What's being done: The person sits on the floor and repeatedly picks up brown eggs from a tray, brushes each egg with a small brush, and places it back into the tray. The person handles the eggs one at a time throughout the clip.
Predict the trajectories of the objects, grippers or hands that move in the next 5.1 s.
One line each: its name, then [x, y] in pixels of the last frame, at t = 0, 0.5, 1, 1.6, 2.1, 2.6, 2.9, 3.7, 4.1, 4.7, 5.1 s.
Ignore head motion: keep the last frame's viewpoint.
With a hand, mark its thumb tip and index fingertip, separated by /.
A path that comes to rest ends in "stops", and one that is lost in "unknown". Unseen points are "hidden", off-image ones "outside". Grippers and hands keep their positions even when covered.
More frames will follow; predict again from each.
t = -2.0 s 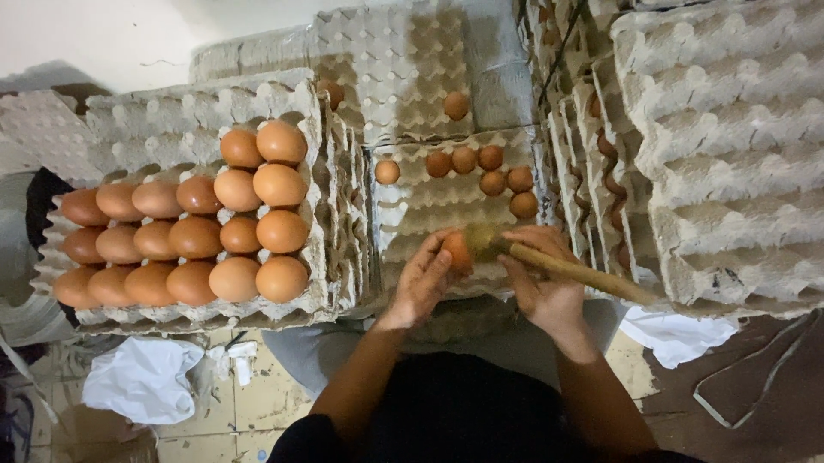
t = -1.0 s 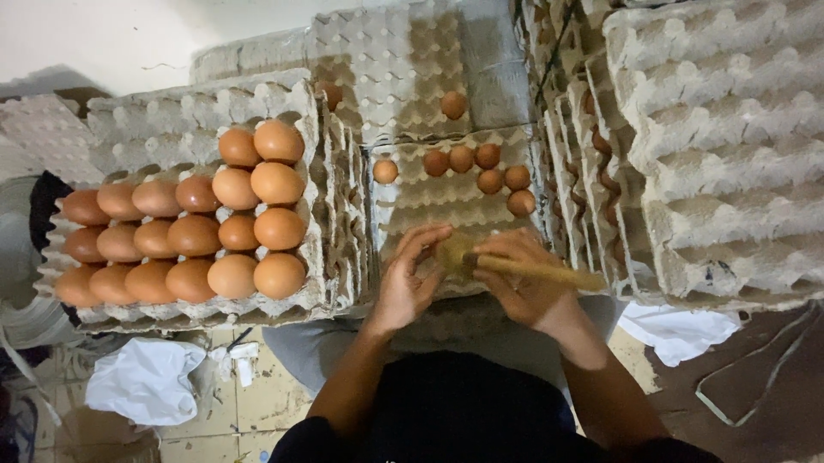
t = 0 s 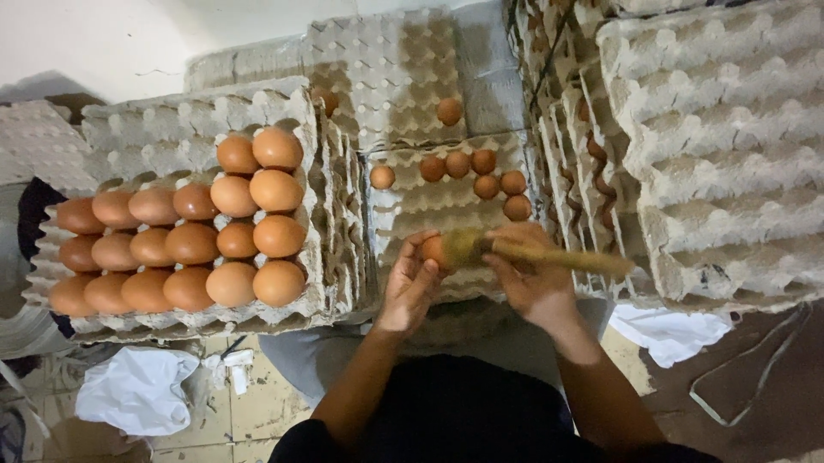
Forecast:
wooden-handled brush: [534, 256] [516, 278] [538, 243] [501, 258] [522, 260] [508, 279] [495, 279] [491, 285] [493, 285] [527, 277] [536, 276]
brown egg: [435, 252] [432, 249] [431, 295] [210, 119] [259, 101] [273, 111] stops
brown egg: [485, 186] [485, 186] [485, 186] [485, 186] [485, 186] [485, 186] [485, 186] [463, 185] [457, 184] [432, 233] [439, 252]
left hand: [432, 263]/[434, 237] [421, 252]/[433, 235] [422, 314]/[425, 273] [223, 135]/[208, 79] [264, 116]/[253, 87] [228, 184]/[229, 142] [454, 374]/[453, 354] [487, 194]/[493, 171] [442, 170]/[454, 171] [454, 255]/[431, 218] [452, 264]/[451, 233]
right hand: [485, 249]/[490, 236] [468, 277]/[468, 260] [498, 246]/[504, 232] [475, 265]/[479, 246] [498, 266]/[496, 254] [486, 280]/[483, 268] [485, 281]/[473, 268] [491, 284]/[476, 260] [493, 290]/[476, 259] [494, 269]/[497, 256] [491, 268]/[492, 257]

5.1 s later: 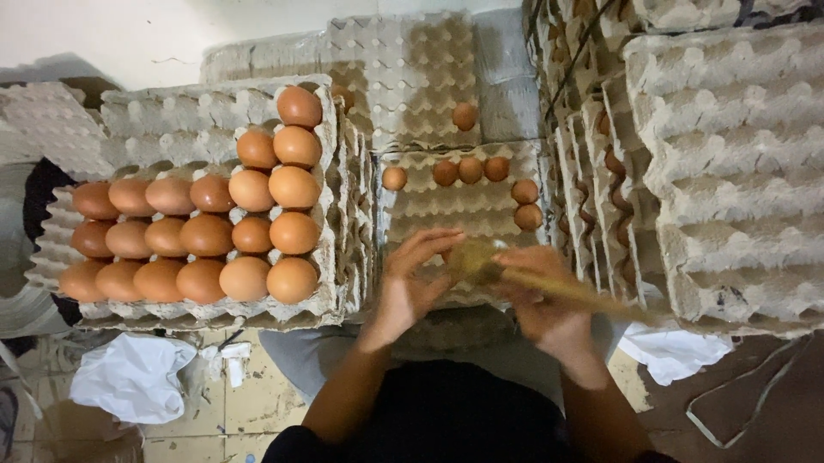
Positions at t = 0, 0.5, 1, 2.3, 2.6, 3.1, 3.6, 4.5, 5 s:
wooden-handled brush: [547, 286] [545, 266] [518, 297] [532, 298] [554, 288] [534, 312] [568, 298] [542, 295] [549, 259]
left hand: [462, 269]/[464, 237] [461, 274]/[459, 237] [438, 248]/[465, 239] [442, 246]/[464, 233] [450, 256]/[469, 243] [442, 260]/[461, 239] [468, 281]/[465, 238] [465, 275]/[469, 246] [452, 279]/[447, 243]
right hand: [501, 275]/[503, 264] [500, 260]/[506, 248] [485, 285]/[475, 270] [492, 280]/[490, 269] [504, 267]/[507, 252] [489, 295]/[486, 279] [515, 281]/[512, 287] [494, 287]/[493, 277] [506, 255]/[515, 243]

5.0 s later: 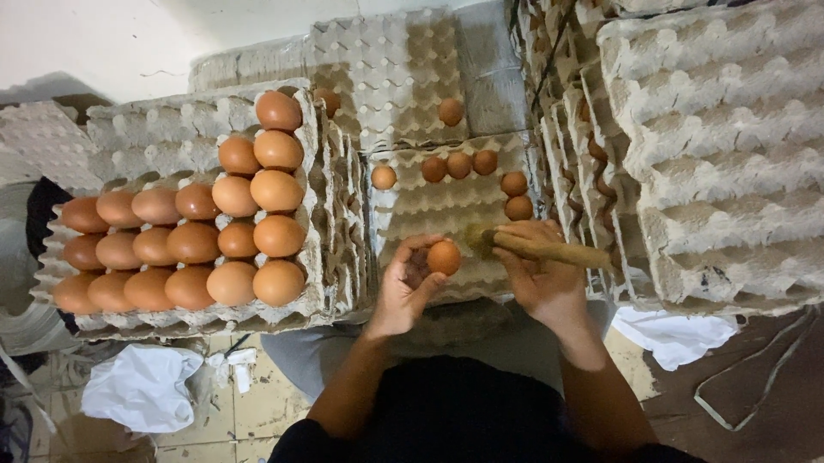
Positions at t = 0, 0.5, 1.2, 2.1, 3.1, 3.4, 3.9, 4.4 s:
wooden-handled brush: [538, 248] [558, 287] [529, 278] [488, 291] [497, 309] [502, 311] [502, 308] [500, 292]
brown egg: [443, 257] [445, 255] [444, 271] [199, 98] [231, 118] stops
light brown egg: [518, 208] [518, 208] [518, 208] [518, 208] [518, 208] [522, 209] [510, 203] [449, 226]
left hand: [444, 273]/[438, 238] [438, 262]/[440, 231] [432, 273]/[443, 247] [205, 116]/[194, 81] [485, 287]/[483, 280] [514, 223]/[525, 188] [508, 199]/[507, 179] [464, 248]/[444, 204]
right hand: [495, 246]/[503, 234] [497, 270]/[497, 258] [502, 264]/[493, 249] [498, 310]/[469, 274] [495, 299]/[480, 279] [497, 303]/[484, 276] [490, 303]/[477, 279] [497, 303]/[489, 270]

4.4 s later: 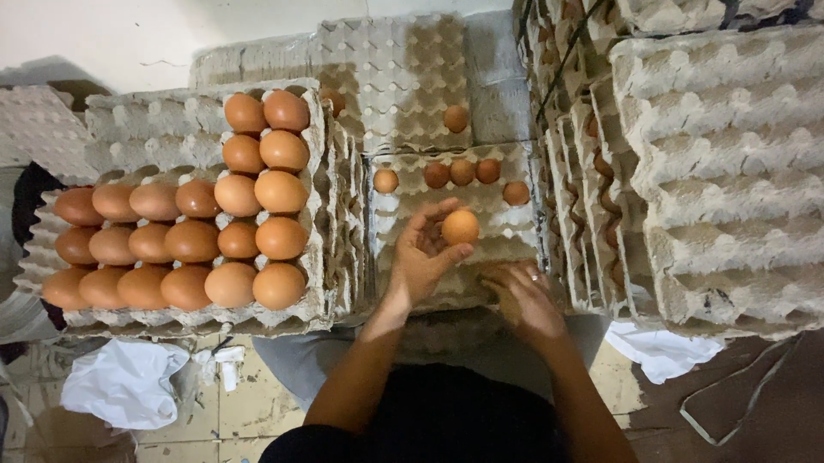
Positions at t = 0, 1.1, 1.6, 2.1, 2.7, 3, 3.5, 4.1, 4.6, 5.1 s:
wooden-handled brush: [502, 296] [556, 276] [548, 279] [519, 305] [489, 331] [502, 316] [507, 309] [526, 295] [510, 317] [513, 305]
light brown egg: [460, 228] [453, 263] [454, 267] [447, 252] [447, 253] [449, 250] [451, 247] [454, 258] [455, 248] [453, 251]
left hand: [472, 250]/[452, 206] [462, 277]/[458, 244] [449, 276]/[459, 246] [428, 251]/[451, 240] [433, 254]/[450, 239] [433, 250]/[460, 240] [438, 252]/[469, 239] [441, 256]/[460, 241] [441, 253]/[460, 233] [432, 250]/[457, 233]
right hand: [499, 307]/[492, 274] [510, 269]/[511, 255] [491, 265]/[491, 249] [475, 289]/[467, 272] [464, 302]/[453, 284] [468, 292]/[461, 273] [486, 281]/[470, 268] [475, 282]/[476, 263] [469, 294]/[469, 275] [465, 287]/[469, 274]

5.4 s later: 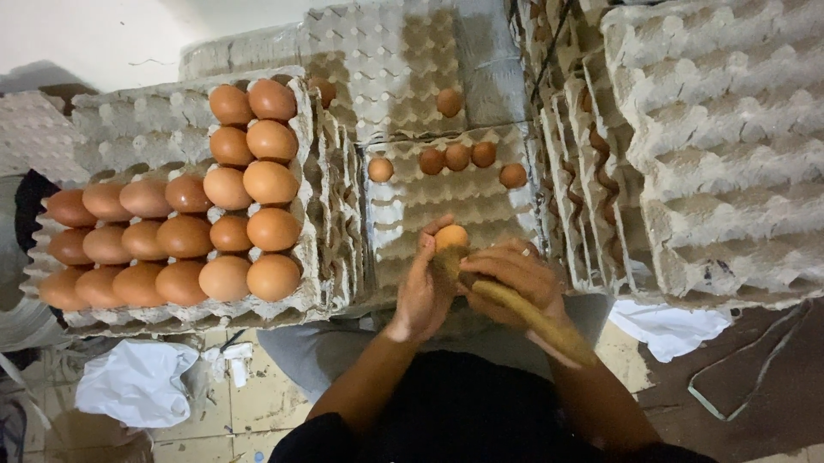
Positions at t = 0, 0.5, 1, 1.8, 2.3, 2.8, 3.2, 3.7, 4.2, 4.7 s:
wooden-handled brush: [510, 301] [544, 267] [536, 275] [509, 257] [490, 264] [503, 266] [498, 276] [490, 281] stops
light brown egg: [451, 240] [452, 248] [455, 252] [424, 341] [132, 122] [185, 101] stops
dark brown egg: [431, 161] [431, 161] [431, 161] [431, 161] [431, 161] [431, 161] [431, 161] [430, 158] [427, 170] [421, 198]
left hand: [432, 242]/[454, 222] [438, 247]/[459, 235] [456, 268]/[457, 235] [431, 369]/[435, 314] [156, 144]/[123, 100] [164, 122]/[138, 55] [425, 367]/[431, 345] [426, 178]/[430, 145] [443, 174]/[422, 149] [400, 192]/[425, 188]
right hand: [459, 286]/[460, 269] [479, 253]/[491, 235] [470, 282]/[475, 263] [481, 259]/[480, 253] [468, 267]/[471, 261] [479, 270]/[482, 262] [485, 276]/[479, 259] [496, 283]/[476, 256] [495, 281]/[475, 254] [489, 279]/[477, 250]

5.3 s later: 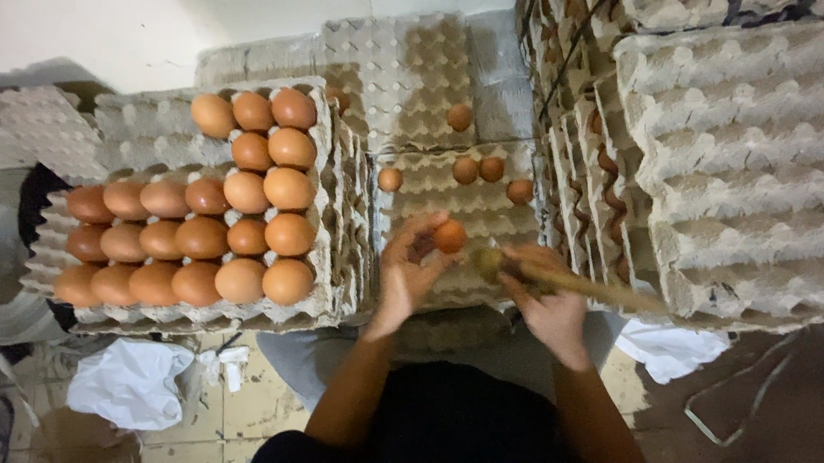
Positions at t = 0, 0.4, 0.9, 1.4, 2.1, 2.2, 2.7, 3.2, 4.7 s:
wooden-handled brush: [564, 280] [558, 303] [548, 267] [533, 293] [513, 299] [535, 291] [523, 326] [527, 319] [536, 286]
dark brown egg: [448, 237] [462, 249] [461, 257] [450, 255] [452, 247] [456, 255] [458, 248] [461, 249] [465, 266]
left hand: [463, 256]/[445, 217] [469, 266]/[463, 236] [464, 271]/[466, 236] [439, 260]/[462, 235] [433, 239]/[458, 226] [440, 248]/[461, 229] [447, 251]/[462, 231] [445, 252]/[462, 232] [468, 278]/[472, 245]
right hand: [501, 272]/[509, 256] [487, 290]/[491, 273] [487, 258]/[500, 252] [485, 276]/[481, 262] [483, 281]/[482, 265] [496, 260]/[496, 244] [489, 294]/[479, 276] [493, 302]/[477, 280] [495, 274]/[498, 261]

